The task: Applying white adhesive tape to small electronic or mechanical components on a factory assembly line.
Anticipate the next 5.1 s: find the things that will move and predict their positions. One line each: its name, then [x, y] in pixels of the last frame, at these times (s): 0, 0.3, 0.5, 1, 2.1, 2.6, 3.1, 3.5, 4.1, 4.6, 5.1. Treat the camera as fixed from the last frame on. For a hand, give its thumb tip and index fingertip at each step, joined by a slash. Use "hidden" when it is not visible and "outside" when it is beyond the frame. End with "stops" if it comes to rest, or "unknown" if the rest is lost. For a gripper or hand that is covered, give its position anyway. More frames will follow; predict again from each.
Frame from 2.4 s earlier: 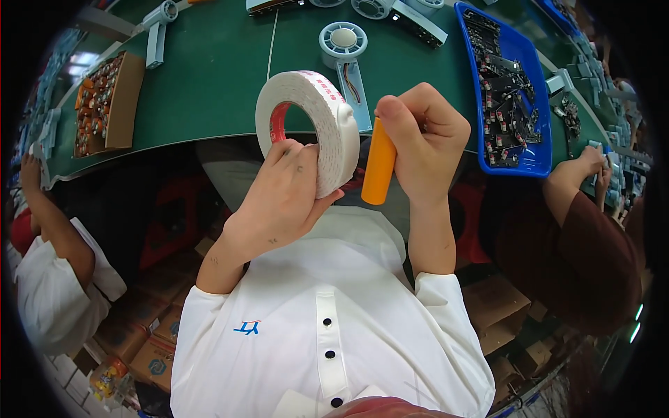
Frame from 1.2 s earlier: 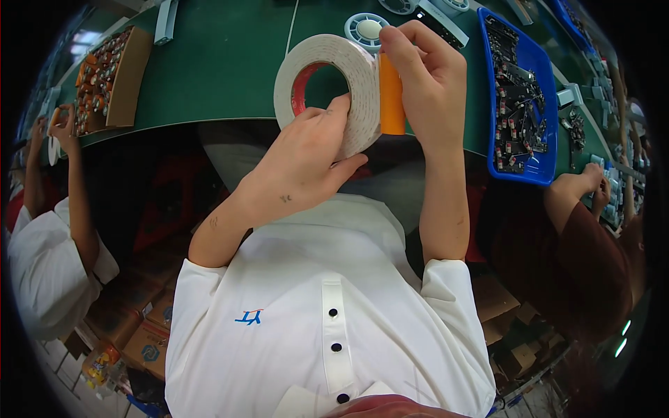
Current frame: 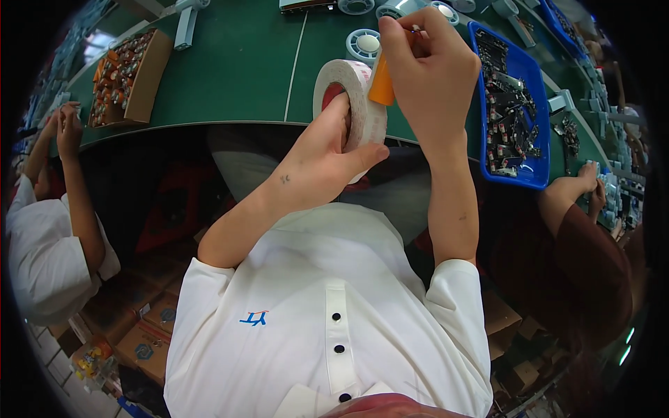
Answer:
white foam tape roll: [349, 115] [346, 108] [341, 98] [312, 78] [264, 82] [312, 89] [311, 79] [316, 80] [248, 65] [253, 75] [253, 75]
orange cylindrical battery: [385, 73] [396, 66] [401, 63] [393, 78] [372, 104] [389, 85] [371, 61] [361, 22] [430, 34] [437, 88] [402, 114]
light blue handheld fan housing: [366, 54] [366, 54] [366, 54] [366, 54] [366, 54] [366, 54] [366, 54] [366, 54] [366, 54] [366, 54] [381, 86]
left hand: [382, 152]/[377, 117] [381, 132]/[374, 93] [381, 129]/[371, 85] [371, 116]/[350, 68] [343, 113]/[299, 63] [364, 122]/[341, 84] [364, 101]/[346, 73] [348, 97]/[338, 74] [270, 106]/[263, 66] [323, 100]/[341, 80] [344, 82]/[355, 78]
right hand: [371, 30]/[393, 37] [358, 46]/[409, 42] [353, 52]/[419, 31] [358, 82]/[409, 61] [329, 140]/[413, 61] [370, 74]/[397, 70] [335, 60]/[379, 50] [324, 29]/[360, 11] [450, 20]/[430, 12] [455, 80]/[434, 67] [420, 94]/[405, 83]

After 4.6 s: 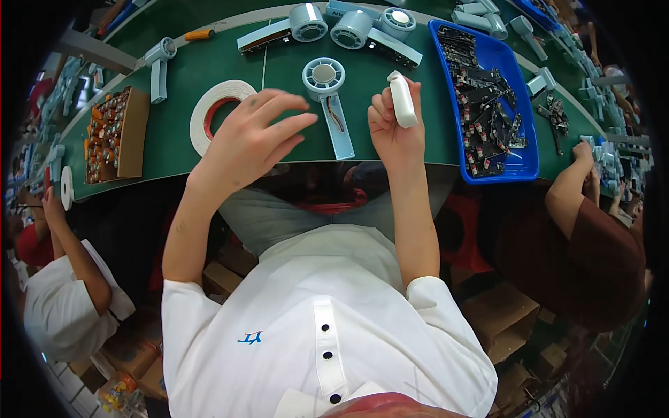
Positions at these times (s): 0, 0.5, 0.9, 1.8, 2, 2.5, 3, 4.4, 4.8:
orange cylindrical battery: [403, 100] [369, 137] [388, 134] [369, 126] [367, 123] [367, 123] [367, 121] [364, 120] [360, 117]
light blue handheld fan housing: [330, 102] [335, 115] [342, 112] [344, 111] [347, 110] [347, 110] [341, 109] stops
left hand: [292, 137]/[305, 115] [313, 112]/[323, 106] [328, 113]/[327, 104] [340, 107]/[341, 98] [342, 109]/[338, 100] [346, 106]/[343, 93] [343, 100]/[345, 89] [346, 91]/[347, 82] [339, 93]/[342, 83]
right hand: [420, 88]/[397, 79] [384, 113]/[369, 104] [388, 133]/[414, 129] [370, 122]/[367, 113] [364, 117]/[359, 108] [360, 116]/[356, 103] [363, 119]/[357, 104] [373, 120]/[353, 97] [357, 114]/[345, 95]

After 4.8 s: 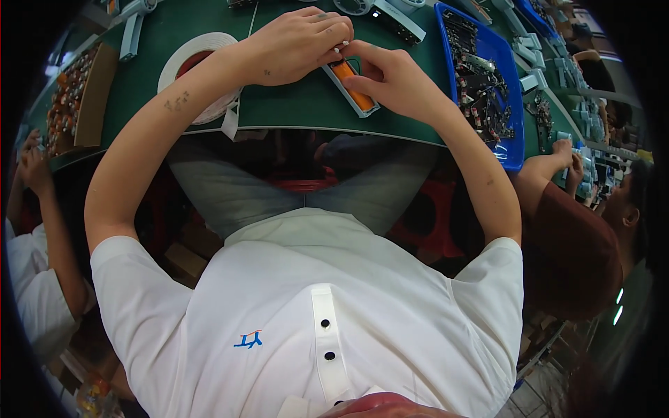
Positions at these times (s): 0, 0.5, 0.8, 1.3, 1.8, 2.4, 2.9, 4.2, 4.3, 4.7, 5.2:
orange cylindrical battery: [352, 86] [374, 68] [373, 51] [384, 36] [405, 47] [395, 60] [383, 80] [360, 14] outside outside outside
light blue handheld fan housing: [339, 71] [359, 53] [357, 40] [371, 27] [390, 40] [379, 53] [363, 68] [336, 6] outside outside outside
left hand: [336, 56]/[341, 46] [307, 69]/[339, 52] [311, 72]/[329, 62] [326, 64]/[334, 58] [332, 69]/[332, 61] [327, 66]/[327, 59] [337, 56]/[336, 50] [294, 22]/[311, 7] outside outside [270, 6]/outside
right hand: [351, 82]/[339, 61] [352, 86]/[350, 67] [352, 78]/[348, 65] [370, 71]/[366, 60] [376, 65]/[370, 54] [357, 87]/[359, 69] [357, 70]/[355, 60] [401, 62]/[407, 51] [393, 61]/[400, 52] [367, 61]/[374, 47] [363, 62]/[371, 51]

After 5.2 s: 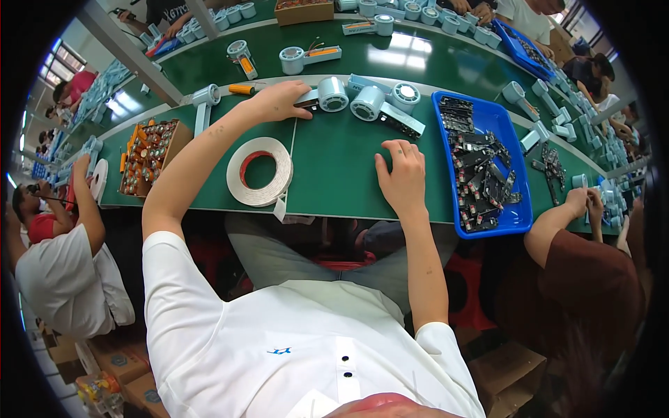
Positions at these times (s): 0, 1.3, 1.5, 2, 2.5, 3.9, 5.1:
white foam tape roll: [259, 171] [259, 171] [259, 171] [259, 171] [259, 171] [252, 190] [288, 199]
orange cylindrical battery: [241, 89] [241, 89] [241, 89] [244, 90] [251, 86] [293, 250] [328, 216]
light blue handheld fan housing: [390, 92] [364, 171] [359, 167] stops
left hand: [307, 112]/[304, 96] [219, 160]/[218, 151] [171, 149]/[170, 142] [237, 94]/[243, 84] [250, 99]/[256, 91] [267, 233]/[252, 208] [315, 240]/[307, 197]
right hand: [379, 159]/[384, 149] [383, 163]/[354, 133] [382, 180]/[365, 149] [366, 242]/[357, 236] [358, 246]/[355, 234] [293, 235]/[283, 229] [321, 192]/[333, 191]

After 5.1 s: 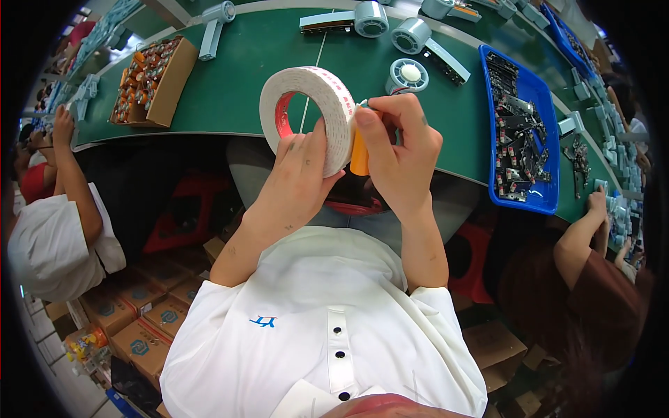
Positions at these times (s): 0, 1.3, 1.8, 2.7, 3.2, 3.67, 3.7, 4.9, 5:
white foam tape roll: [308, 121] [329, 128] [319, 148] [273, 75] [271, 86] stops
orange cylindrical battery: [362, 144] [365, 115] [274, 54] [449, 117] [441, 147] [444, 143] [448, 146] [434, 144] [433, 142]
light blue handheld fan housing: [405, 90] [405, 90] [405, 90] [405, 90] [399, 101] [408, 116] stops
left hand: [333, 175]/[332, 121] [363, 166]/[352, 115] [334, 120]/[340, 87] [292, 118]/[295, 86] [371, 103]/[391, 101] [389, 118]/[399, 106] [390, 119]/[399, 107] [430, 105]/[422, 95] [436, 96]/[425, 90]
right hand: [356, 114]/[371, 115] [349, 84]/[381, 93] [266, 42]/[278, 46] [459, 91]/[458, 99] [452, 117]/[450, 122] [466, 132]/[466, 134] [467, 136]/[469, 138] [420, 131]/[431, 136] [419, 129]/[430, 133]

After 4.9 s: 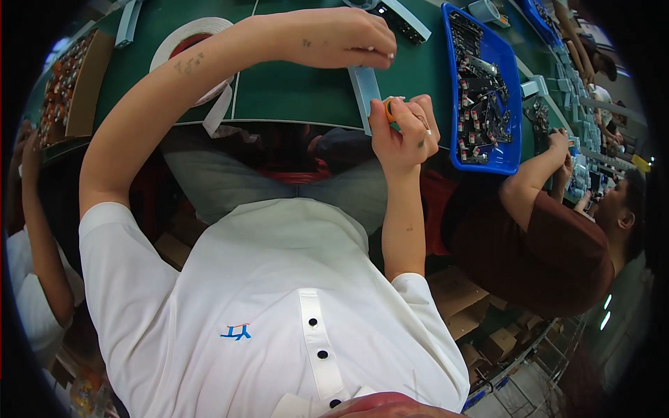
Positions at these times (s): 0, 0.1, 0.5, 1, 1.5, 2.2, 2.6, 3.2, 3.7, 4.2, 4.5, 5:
orange cylindrical battery: [393, 111] [392, 109] [380, 105] [380, 103] [375, 102] [377, 106] [381, 111] [382, 112] [384, 107] outside outside outside
light blue handheld fan housing: [362, 77] [363, 77] [368, 79] [368, 78] [364, 82] [366, 83] [373, 89] [378, 94] [374, 92] outside outside outside
light blue handheld fan housing: hidden hidden hidden hidden hidden hidden hidden outside outside outside outside [407, 66]
left hand: [389, 67]/[379, 55] [395, 56]/[382, 49] [404, 46]/[390, 43] [392, 52]/[384, 46] [390, 50]/[383, 45] [388, 56]/[381, 48] [389, 61]/[388, 56] [368, 80]/[372, 70] [356, 94]/[361, 77] outside outside outside
right hand: [376, 96]/[391, 103] [375, 94]/[389, 100] [382, 87]/[378, 82] [379, 95]/[376, 84] [368, 92]/[368, 76] [379, 92]/[367, 78] [383, 103]/[374, 85] [376, 116]/[377, 111] [371, 121]/[372, 117] outside outside [393, 117]/[402, 116]

